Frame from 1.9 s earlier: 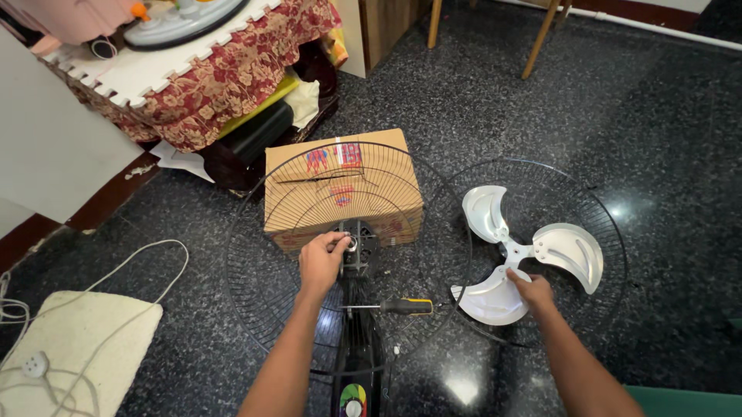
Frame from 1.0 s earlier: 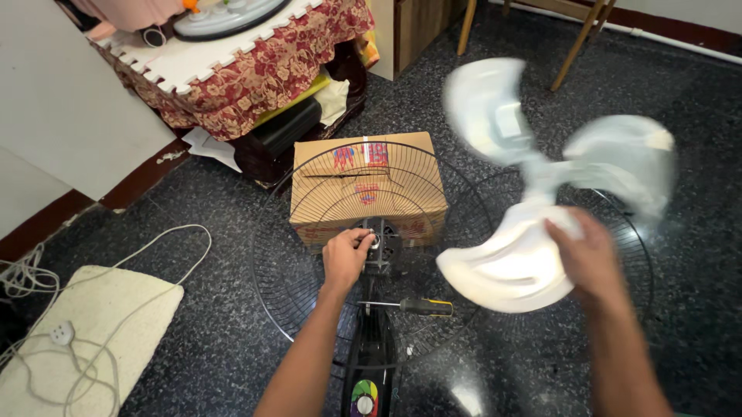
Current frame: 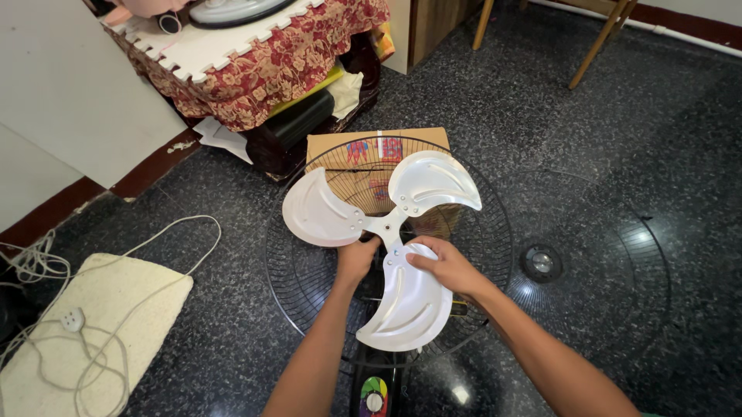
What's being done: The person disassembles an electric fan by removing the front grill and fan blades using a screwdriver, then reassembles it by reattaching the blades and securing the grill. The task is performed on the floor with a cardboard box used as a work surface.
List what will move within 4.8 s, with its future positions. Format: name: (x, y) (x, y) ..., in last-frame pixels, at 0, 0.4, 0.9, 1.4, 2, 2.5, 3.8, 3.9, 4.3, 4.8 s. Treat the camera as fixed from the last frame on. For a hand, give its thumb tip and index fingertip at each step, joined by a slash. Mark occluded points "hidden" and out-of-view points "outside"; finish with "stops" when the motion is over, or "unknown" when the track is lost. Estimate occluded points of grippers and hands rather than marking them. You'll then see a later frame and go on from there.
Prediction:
right hand: (408, 258)/(402, 254) (405, 252)/(399, 249) (405, 252)/(399, 248) (407, 249)/(401, 246) (413, 246)/(400, 234) (417, 242)/(400, 226) (404, 236)/(390, 230) (403, 236)/(390, 229) (395, 244)/(391, 232) (393, 241)/(394, 219)

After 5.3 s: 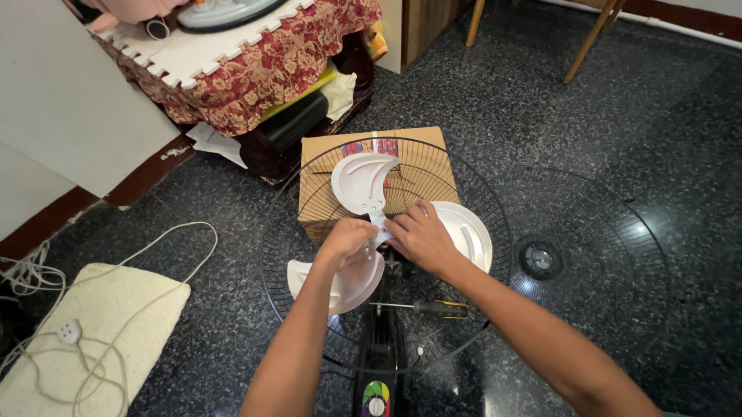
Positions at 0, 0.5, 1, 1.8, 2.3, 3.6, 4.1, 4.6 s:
left hand: (377, 229)/(380, 234) (374, 229)/(381, 233) (370, 229)/(375, 232) (393, 258)/(385, 260) (395, 258)/(384, 240) (382, 241)/(369, 237) stops

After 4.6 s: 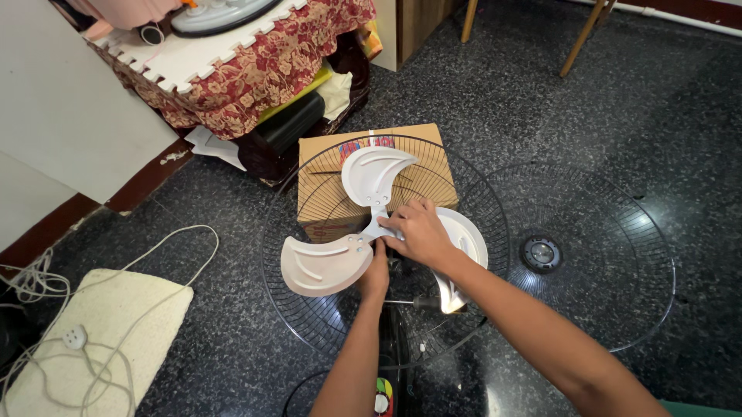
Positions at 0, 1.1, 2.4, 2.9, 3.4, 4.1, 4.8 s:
black and yellow screwdriver: (422, 303) (422, 303) (422, 303) (422, 303) (422, 303) (402, 293) (402, 293)
left hand: (380, 238)/(371, 235) (380, 238)/(371, 236) (376, 215)/(366, 221) (378, 221)/(377, 225) (383, 222)/(376, 225) (380, 223)/(376, 226) (381, 223)/(380, 222)
right hand: (387, 241)/(380, 222) (387, 243)/(385, 225) (388, 243)/(383, 220) (386, 243)/(384, 216) (422, 314)/(423, 297) (396, 294)/(403, 285) (396, 295)/(402, 283)

